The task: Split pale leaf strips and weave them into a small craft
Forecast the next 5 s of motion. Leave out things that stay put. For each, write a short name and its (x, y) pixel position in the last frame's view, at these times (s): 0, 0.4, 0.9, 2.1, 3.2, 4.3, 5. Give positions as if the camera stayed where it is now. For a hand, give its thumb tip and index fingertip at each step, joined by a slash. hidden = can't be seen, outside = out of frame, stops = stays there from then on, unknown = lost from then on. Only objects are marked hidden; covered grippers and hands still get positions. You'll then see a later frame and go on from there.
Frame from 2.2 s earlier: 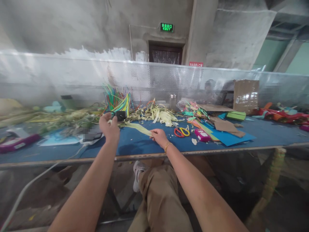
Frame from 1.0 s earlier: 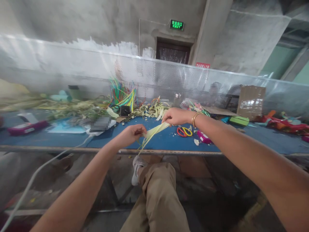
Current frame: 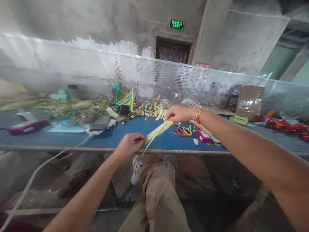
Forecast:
pale corn husk bundle: (155, 133) (156, 134) (156, 135) (154, 148) (154, 149) (159, 148) (153, 164)
left hand: (146, 141)/(147, 142) (144, 142)/(147, 144) (151, 141)/(151, 143) (153, 142)/(155, 145) (154, 147)/(154, 155) (151, 161)/(152, 169) (164, 153)/(167, 146)
right hand: (172, 122)/(166, 124) (172, 122)/(167, 125) (170, 125)/(164, 128) (164, 136)/(158, 140) (163, 137)/(158, 139) (169, 134)/(166, 134) (160, 145)/(158, 151)

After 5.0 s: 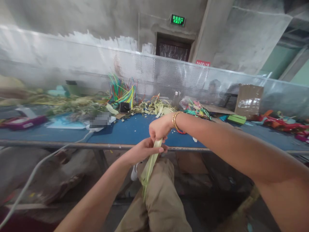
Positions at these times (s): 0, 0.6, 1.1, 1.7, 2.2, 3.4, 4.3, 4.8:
pale corn husk bundle: (153, 160) (156, 150) (158, 149) (157, 151) (152, 147) (161, 154) (143, 122) (131, 116)
left hand: (164, 149)/(167, 142) (154, 159)/(156, 164) (154, 168)/(150, 172) (149, 164)/(150, 174) (147, 163)/(146, 173) unknown
right hand: (160, 142)/(158, 147) (164, 136)/(159, 139) (166, 134)/(162, 136) (166, 138)/(161, 141) (162, 123)/(161, 126) (148, 164)/(149, 166) (147, 126)/(144, 128) (151, 101)/(151, 102)

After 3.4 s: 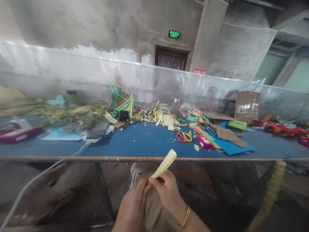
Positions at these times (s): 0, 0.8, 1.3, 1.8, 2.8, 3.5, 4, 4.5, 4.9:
pale corn husk bundle: (163, 167) (144, 131) (131, 126) (136, 127) (149, 126) (134, 123) (136, 121) (154, 113) (132, 115)
blue yarn: hidden hidden hidden hidden hidden (149, 121) (159, 112) (158, 111) (164, 113)
right hand: (149, 180)/(150, 182) (147, 136)/(144, 138) (151, 109)/(151, 110) (149, 108)/(149, 109) (149, 134)/(149, 136) (156, 114)/(159, 115) (161, 102)/(164, 104) (156, 100)/(158, 102) (179, 101)/(181, 103)

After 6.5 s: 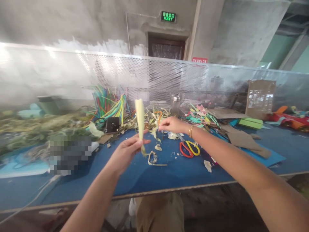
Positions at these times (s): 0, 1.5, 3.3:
pale corn husk bundle: (141, 124) (100, 158) hidden
red and yellow scissors: (188, 147) (188, 147) (171, 206)
blue yarn: (162, 135) (145, 142) hidden
left hand: (144, 143)/(147, 142) (103, 179)/(95, 186) unknown
right hand: (160, 131)/(161, 132) (177, 119)/(177, 120) (163, 182)/(161, 209)

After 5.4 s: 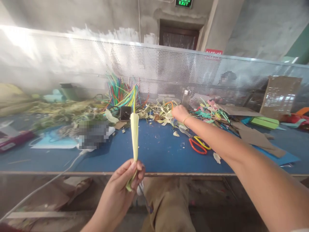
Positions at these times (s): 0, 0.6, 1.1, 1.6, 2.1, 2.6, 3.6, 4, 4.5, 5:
pale corn husk bundle: (135, 145) (144, 114) (161, 124) (162, 120) (174, 139) (164, 129) (161, 126) (158, 124) (159, 130) (158, 130)
blue yarn: (145, 198) (153, 140) (159, 135) (158, 138) (158, 145) (155, 144) (155, 142) (155, 143) (155, 143) (156, 147)
left hand: (139, 164)/(140, 169) (146, 131)/(146, 134) (158, 140)/(156, 146) (157, 138)/(158, 143) (155, 149)/(157, 152) (152, 146)/(152, 153) (152, 144)/(152, 146) (153, 141)/(153, 144) (152, 144)/(150, 151) (157, 148)/(155, 151)
right hand: (173, 117)/(171, 118) (161, 141)/(159, 143) (166, 128)/(166, 130) (164, 138)/(164, 139) (160, 144)/(160, 146) (160, 146)/(160, 150) (158, 144)/(159, 147) (165, 133)/(166, 136) (155, 138)/(159, 141) (156, 138)/(159, 141)

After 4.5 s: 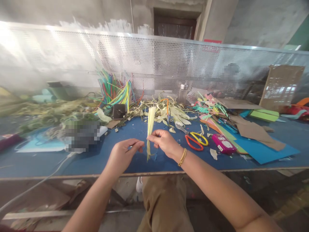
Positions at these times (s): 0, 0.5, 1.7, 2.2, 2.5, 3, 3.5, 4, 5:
pale corn husk bundle: (150, 128) (150, 128) (151, 134) (153, 133) (153, 137) (152, 144) (159, 158) (153, 145) (151, 143)
blue yarn: (146, 142) (148, 146) (156, 152) (153, 143) (153, 144) (159, 148) (156, 154) (153, 159) (154, 158)
left hand: (143, 144)/(142, 150) (148, 147)/(148, 150) (151, 148)/(150, 140) (150, 141)/(150, 147) (151, 139)/(151, 143) (158, 149)/(155, 147) (156, 144)/(153, 147) (156, 146)/(153, 148) (154, 147)/(151, 147)
right hand: (146, 136)/(151, 140) (146, 137)/(151, 140) (151, 142)/(154, 145) (152, 142)/(155, 145) (152, 144)/(154, 147) (163, 144)/(166, 147) (142, 142)/(139, 149) (152, 144)/(152, 144) (155, 147)/(154, 147)

